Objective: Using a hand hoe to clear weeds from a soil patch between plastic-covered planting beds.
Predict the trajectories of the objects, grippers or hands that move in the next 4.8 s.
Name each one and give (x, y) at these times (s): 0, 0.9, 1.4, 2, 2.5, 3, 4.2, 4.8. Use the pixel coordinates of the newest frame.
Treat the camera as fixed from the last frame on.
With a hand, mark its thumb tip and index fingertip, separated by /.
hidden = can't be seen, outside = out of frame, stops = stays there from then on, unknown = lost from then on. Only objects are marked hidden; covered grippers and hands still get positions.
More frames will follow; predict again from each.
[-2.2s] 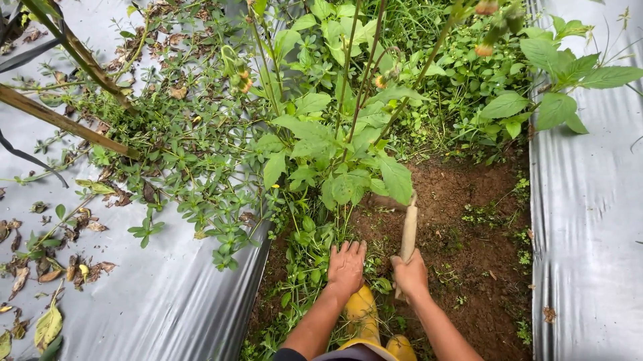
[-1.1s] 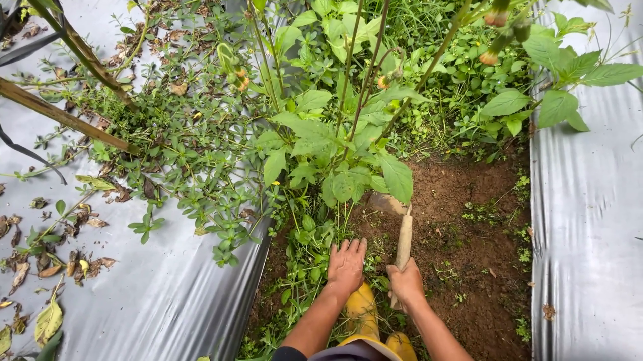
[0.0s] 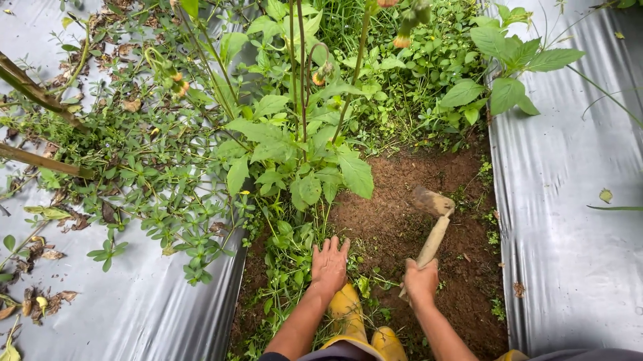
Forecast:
hand hoe with wooden handle: (437, 233) (411, 229) (419, 221) (373, 256) (322, 250) (338, 245) (338, 196) (322, 200)
pile of pulled green weeds: (294, 269) (294, 269) (294, 269) (294, 269) (290, 290) (288, 295) (296, 284) (296, 290)
tall leafy weed with orange flower buds: (301, 142) (301, 142) (301, 142) (301, 142) (301, 142) (301, 142) (228, 342) hidden
left hand: (332, 270)/(347, 238) (330, 273)/(346, 238) (331, 274)/(346, 238) (337, 276)/(345, 238) (314, 268)/(282, 252) (320, 272)/(284, 249) (289, 258)/(283, 232) (296, 270)/(291, 244)
right hand: (408, 263)/(414, 262) (388, 262)/(395, 260) (399, 252)/(405, 253) (364, 300)/(369, 295) (340, 296)/(344, 287) (344, 289)/(351, 279) (326, 236)/(334, 233) (328, 234)/(335, 230)

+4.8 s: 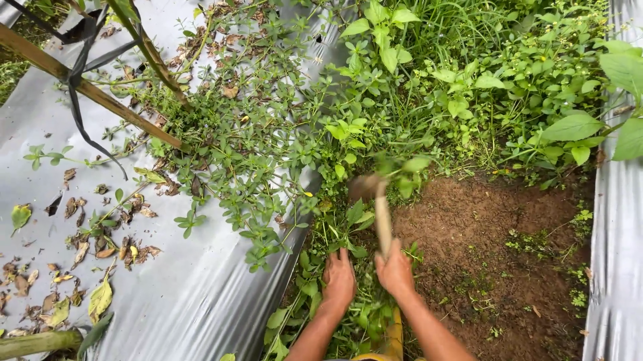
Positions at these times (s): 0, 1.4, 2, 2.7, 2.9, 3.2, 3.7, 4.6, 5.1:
hand hoe with wooden handle: (383, 215) (423, 207) (397, 236) (413, 231) (426, 248) (435, 274) (439, 267) (467, 176) (465, 188)
pile of pulled green weeds: (337, 296) (341, 303) (340, 299) (345, 288) (348, 289) (354, 288) (362, 278) stops
left hand: (340, 277)/(340, 250) (348, 288)/(351, 271) (358, 292)/(356, 274) (337, 267)/(328, 258) (338, 265)/(328, 257) (340, 269)/(331, 261) (340, 273)/(329, 256) (326, 262)/(329, 254) (398, 215)/(393, 203)
right hand: (382, 250)/(390, 248) (393, 250)/(400, 250) (392, 283)/(401, 277) (392, 279)/(400, 278) (401, 289)/(408, 289) (412, 304)/(415, 303) (429, 297)/(429, 303) (479, 212)/(491, 212) (456, 226)/(462, 229)

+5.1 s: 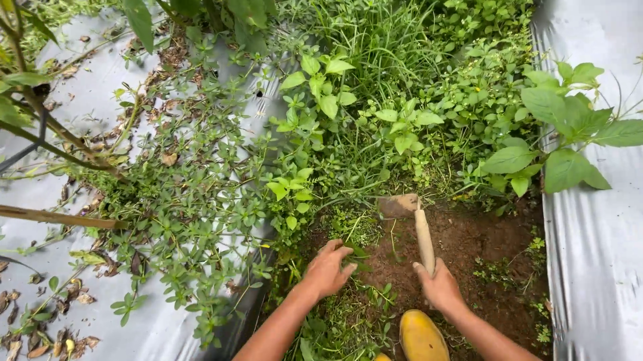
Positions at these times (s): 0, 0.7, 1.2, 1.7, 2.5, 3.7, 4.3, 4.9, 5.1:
hand hoe with wooden handle: (422, 227) (416, 219) (422, 217) (407, 227) (422, 216) (391, 246) (423, 224) (408, 245) (407, 264)
left hand: (356, 266)/(351, 250) (359, 273)/(353, 255) (362, 280)/(354, 268) (366, 284)/(357, 272) (360, 277)/(356, 276) (349, 292)/(368, 258) (367, 307)/(366, 285) (351, 292)/(365, 268) (346, 294)/(369, 266)
right hand: (417, 267)/(425, 268) (405, 256)/(412, 260) (405, 257)/(409, 262) (401, 267)/(407, 265) (406, 257)/(411, 258) (394, 292)/(400, 286) (409, 269)/(412, 270) (407, 299)/(411, 296) (408, 313)/(416, 308)

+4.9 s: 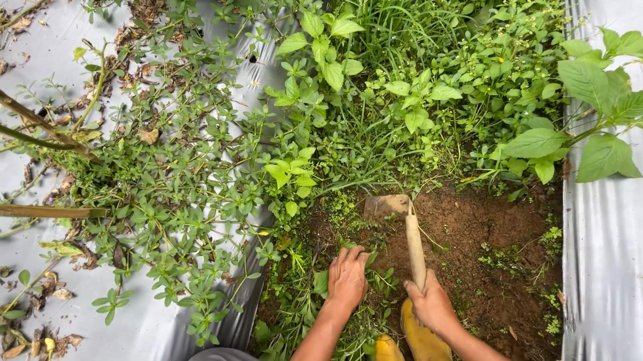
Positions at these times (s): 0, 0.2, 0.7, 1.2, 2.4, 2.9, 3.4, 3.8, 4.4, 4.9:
hand hoe with wooden handle: (413, 233) (410, 252) (421, 233) (442, 226) (421, 217) (402, 242) (379, 266) (396, 210) (383, 223) (388, 201)
pile of pulled green weeds: (332, 309) (335, 309) (334, 311) (333, 312) (334, 314) (342, 317) (334, 312) stops
left hand: (350, 279)/(365, 254) (345, 281)/(370, 252) (345, 286)/(369, 260) (348, 286)/(369, 257) (347, 291)/(355, 254) (340, 310)/(352, 282) (325, 282)/(341, 243) (320, 293)/(338, 262) (322, 281)/(332, 241) (327, 280)/(331, 242)
right hand: (409, 289)/(414, 285) (410, 304)/(418, 297) (417, 283)/(422, 281) (422, 278)/(426, 279) (406, 267)/(410, 267) (399, 292)/(405, 292) (388, 318)/(397, 304) (391, 262)/(393, 261) (384, 272)/(391, 267) (382, 252)/(389, 248)

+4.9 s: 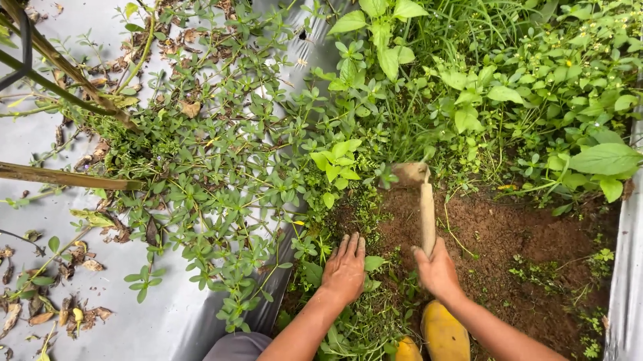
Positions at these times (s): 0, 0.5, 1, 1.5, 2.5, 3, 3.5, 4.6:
hand hoe with wooden handle: (427, 203) (410, 210) (411, 225) (406, 260) (437, 226) (420, 235) (406, 266) (403, 246)
left hand: (355, 276)/(362, 238) (352, 278)/(363, 238) (355, 277)/(364, 238) (350, 280)/(374, 241) (344, 287)/(367, 260) (351, 288)/(368, 258) (348, 288)/(365, 255) (361, 269)/(348, 243)
right hand: (416, 255)/(422, 251) (407, 257)/(412, 251) (408, 277)/(415, 263) (411, 317)/(429, 296) (427, 278)/(431, 274) (416, 287)/(421, 278) (418, 326)/(425, 309) (407, 304)/(412, 295)

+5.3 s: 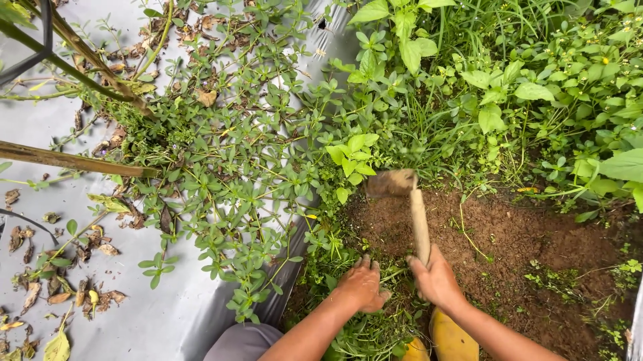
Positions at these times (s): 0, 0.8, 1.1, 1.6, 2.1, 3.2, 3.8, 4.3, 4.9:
hand hoe with wooden handle: (418, 209) (402, 217) (401, 262) (434, 219) (405, 234) (391, 250) (410, 230) (408, 234) (446, 228)
pile of pulled green weeds: (372, 316) (375, 319) (371, 316) (376, 320) (374, 324) (374, 333) (373, 322) (374, 329) (377, 331)
left hand: (391, 295)/(377, 261) (390, 297)/(377, 260) (383, 264)/(372, 233) (367, 295)/(369, 254) (390, 297)/(375, 259) (385, 296)/(370, 256) (335, 259)/(342, 236) (351, 289)/(360, 278) (355, 290)/(367, 279)
right hand: (412, 262)/(419, 255) (404, 268)/(407, 262) (411, 319)/(419, 299) (425, 274)/(430, 266) (410, 284)/(413, 272) (407, 304)/(411, 285) (410, 284)/(418, 272) (415, 294)/(418, 284) (435, 290)/(442, 283)

